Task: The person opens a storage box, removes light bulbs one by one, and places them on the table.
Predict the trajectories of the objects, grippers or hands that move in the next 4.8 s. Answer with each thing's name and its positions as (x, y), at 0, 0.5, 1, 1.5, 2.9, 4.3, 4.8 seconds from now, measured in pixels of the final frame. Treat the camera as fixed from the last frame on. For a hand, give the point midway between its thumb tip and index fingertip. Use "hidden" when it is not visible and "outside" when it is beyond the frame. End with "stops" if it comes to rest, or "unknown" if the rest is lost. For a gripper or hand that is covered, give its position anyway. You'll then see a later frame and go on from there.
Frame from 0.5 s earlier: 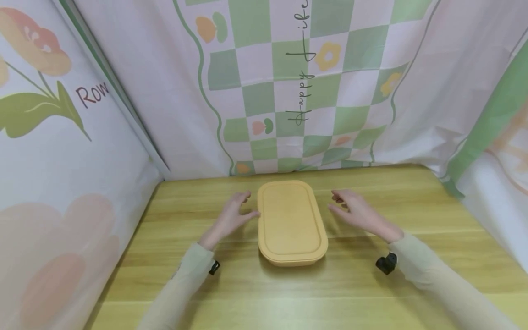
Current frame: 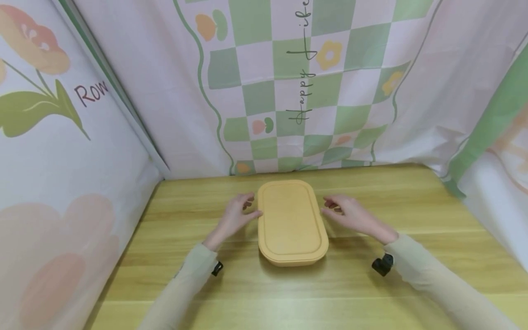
right hand: (334, 205) (328, 210) (328, 212) (326, 214) (326, 207) stops

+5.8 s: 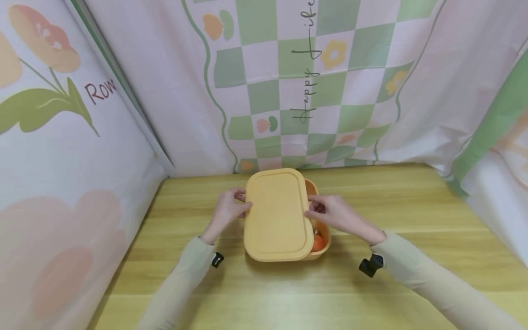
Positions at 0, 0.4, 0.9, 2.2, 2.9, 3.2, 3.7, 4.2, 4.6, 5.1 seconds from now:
yellow box lid: (278, 214) (267, 217) (247, 222) (206, 223) (199, 223) stops
left hand: (260, 198) (251, 201) (232, 204) (196, 208) stops
right hand: (315, 208) (305, 214) (285, 219) (247, 225) (237, 223) (237, 221) stops

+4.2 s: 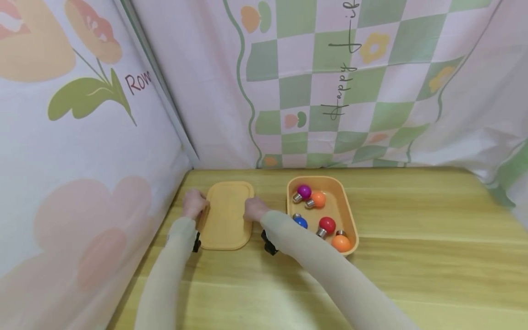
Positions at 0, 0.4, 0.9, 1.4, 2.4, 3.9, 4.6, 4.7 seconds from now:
left hand: (217, 203) (217, 204) (218, 202) (228, 193) (271, 195) (299, 203) (303, 206) (304, 206)
right hand: (260, 216) (259, 216) (260, 214) (269, 204) (298, 209) (326, 212) (332, 218) (333, 219)

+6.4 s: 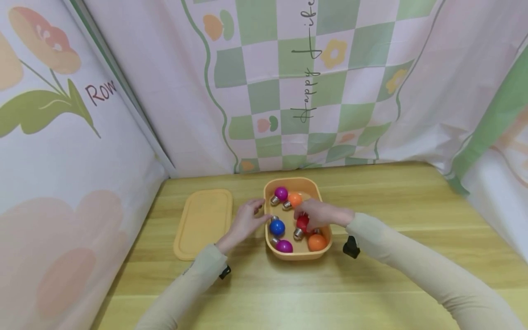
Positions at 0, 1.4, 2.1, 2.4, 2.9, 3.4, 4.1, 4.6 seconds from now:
red light bulb: (302, 225) (310, 211) (323, 201) (330, 199) (338, 196) (351, 194) (360, 194) (363, 194)
right hand: (313, 225) (321, 211) (333, 203) (339, 201) (348, 197) (360, 195) (370, 193) (373, 193)

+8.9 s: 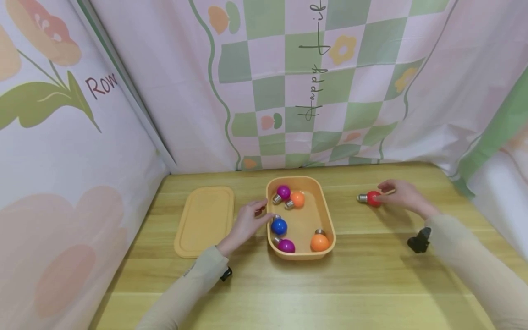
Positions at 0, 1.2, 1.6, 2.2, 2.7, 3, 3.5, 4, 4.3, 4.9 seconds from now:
right hand: (387, 192) (369, 188) (356, 188) (337, 187) (322, 187) (314, 186) (307, 189) (305, 191) (305, 194) (305, 198)

